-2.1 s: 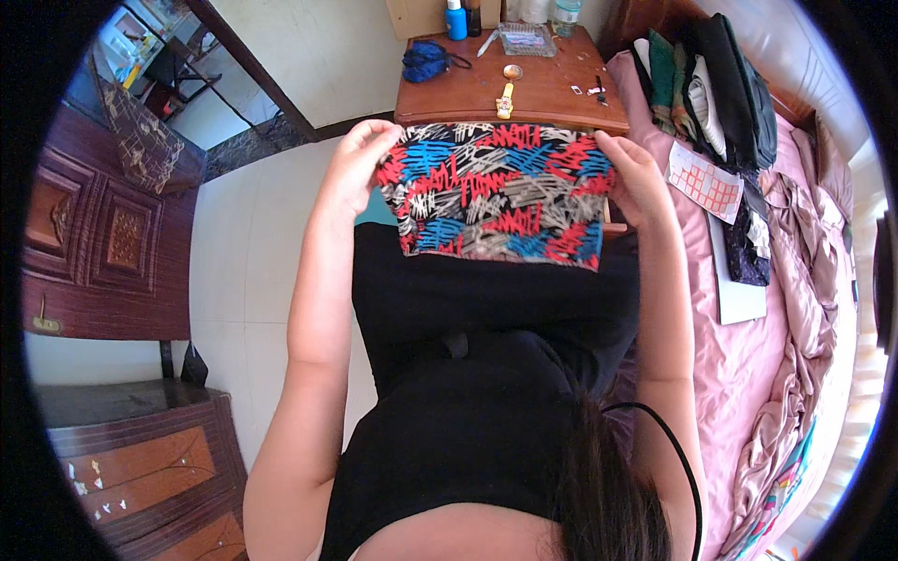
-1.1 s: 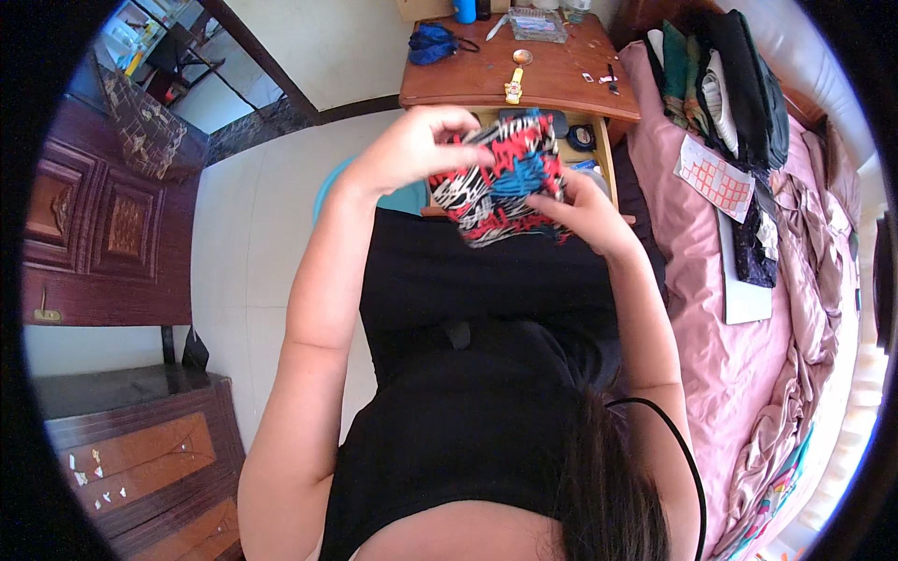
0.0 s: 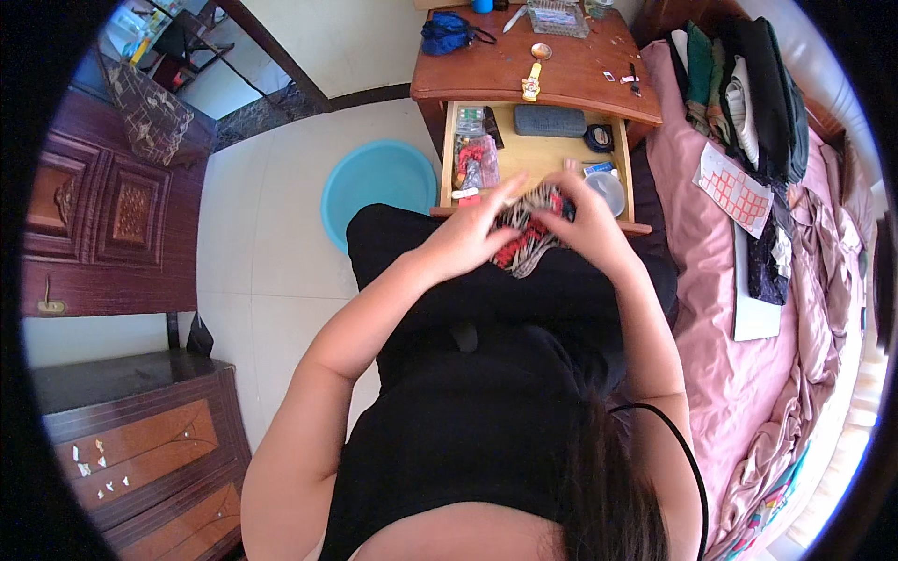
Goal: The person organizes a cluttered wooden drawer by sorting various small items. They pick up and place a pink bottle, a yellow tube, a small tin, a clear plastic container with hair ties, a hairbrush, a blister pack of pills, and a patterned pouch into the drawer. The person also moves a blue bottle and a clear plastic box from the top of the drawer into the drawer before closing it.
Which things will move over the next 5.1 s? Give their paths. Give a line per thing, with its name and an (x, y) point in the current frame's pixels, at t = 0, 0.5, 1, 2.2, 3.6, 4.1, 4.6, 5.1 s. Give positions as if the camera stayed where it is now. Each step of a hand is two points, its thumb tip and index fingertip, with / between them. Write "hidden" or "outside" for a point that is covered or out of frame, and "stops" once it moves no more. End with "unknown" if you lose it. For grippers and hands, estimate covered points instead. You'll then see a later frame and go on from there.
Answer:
red, blue and black patterned cloth pouch: (528, 231) (478, 159) (475, 157) (485, 156) stops
small white square packet: (609, 76) (609, 76) (609, 76) (595, 101) (471, 71) (499, 58) stops
small pink stick: (629, 79) (629, 79) (629, 79) (629, 79) (629, 79) (629, 79) (608, 76) (587, 157)
left hand: (515, 237)/(518, 172) (466, 161)/(470, 141) (479, 188)/(477, 179) (584, 102)/(585, 100) (462, 75)/(461, 75) (612, 81)/(609, 77) (592, 80)/(588, 82) (573, 159)/(570, 157)
right hand: (542, 214)/(549, 184) (571, 191)/(569, 186) (567, 159)/(564, 157) (625, 133)/(623, 130) (540, 144)/(539, 141) (612, 132)/(612, 128) (637, 129)/(635, 125) (633, 151)/(632, 148)

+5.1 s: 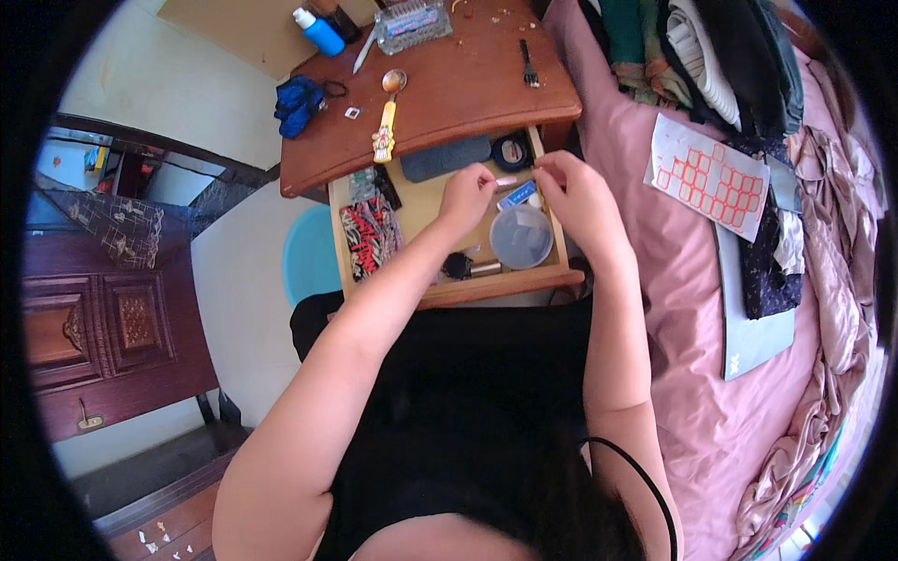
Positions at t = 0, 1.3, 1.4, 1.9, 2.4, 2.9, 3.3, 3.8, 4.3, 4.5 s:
white pen: (365, 49) hidden hidden hidden (358, 65) (355, 56) (424, 182) (442, 198) (458, 208) (496, 186)
left hand: (493, 185)/(491, 182) (405, 40)/(402, 32) (405, 29)/(405, 25) (410, 29)/(407, 29) (381, 12)/(381, 13) (354, 72)/(341, 77) (397, 223)/(402, 225) (436, 248)/(439, 251) (434, 224)/(428, 221) (468, 196)/(464, 190)
right hand: (540, 174)/(542, 166) (525, 178)/(527, 172) (522, 177)/(525, 172) (497, 170)/(500, 164) (484, 159)/(487, 156) (480, 163)/(481, 159) (463, 157)/(460, 133) (436, 165)/(450, 137) (577, 109)/(589, 101) (569, 119)/(572, 109)

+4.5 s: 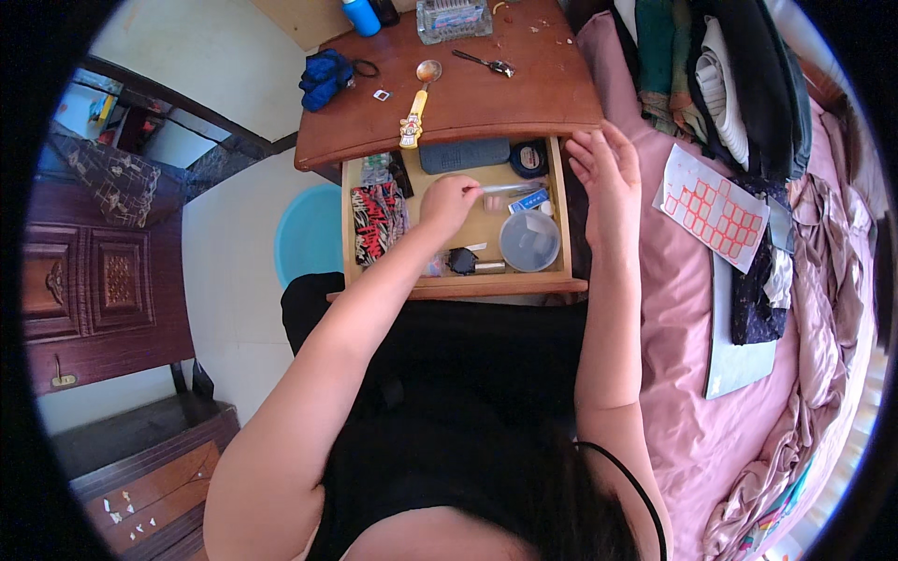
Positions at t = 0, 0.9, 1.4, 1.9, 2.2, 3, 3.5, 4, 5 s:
blue bottle with white cap: (361, 14) (357, 3) (348, 14) (394, 200) (421, 193) (451, 214) (453, 227) (451, 226) hidden
dark bottle with brown cap: (384, 10) (384, 10) outside (403, 180) (437, 184) (443, 190) (444, 203) (444, 203) hidden
wooden drawer: (455, 215) (455, 215) (455, 215) (455, 215) (455, 215) (455, 215) (455, 215) (452, 213) (450, 160)
left hand: (479, 194)/(475, 188) outside outside/(359, 1) (394, 174)/(390, 155) (444, 184)/(426, 172) (413, 184)/(427, 190) (420, 208)/(430, 217) (429, 309)/(430, 307) (424, 189)/(422, 165)
right hand: (597, 135)/(599, 126) (516, 151)/(513, 142) (498, 148)/(496, 141) (512, 146)/(506, 138) (515, 151)/(510, 143) (521, 146)/(515, 140) (513, 152)/(507, 142) (486, 321)/(470, 267) (491, 232)/(497, 210)

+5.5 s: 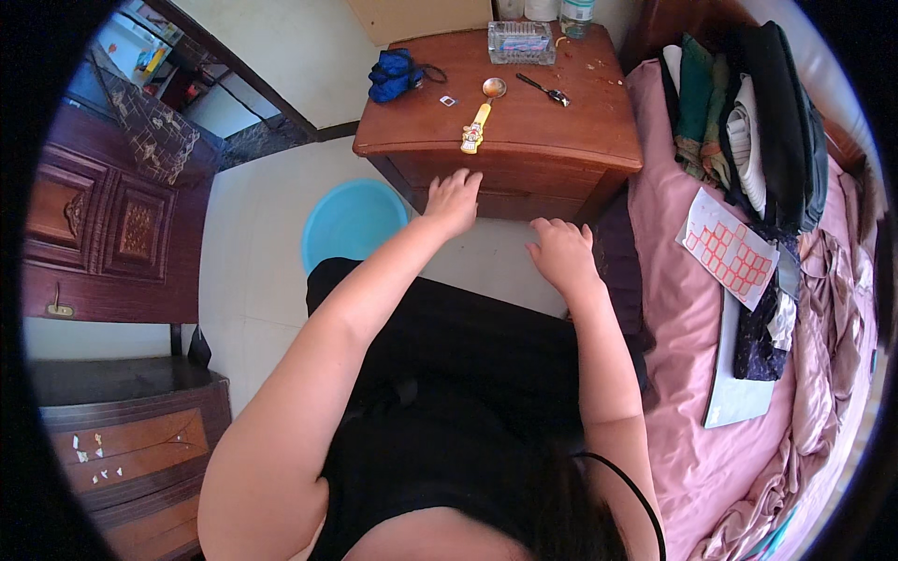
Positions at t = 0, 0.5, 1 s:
left hand: (472, 200)/(476, 174) (473, 235)/(477, 210) (489, 224)/(490, 206)
right hand: (533, 244)/(538, 230) (534, 266)/(541, 253) (532, 277)/(538, 258)

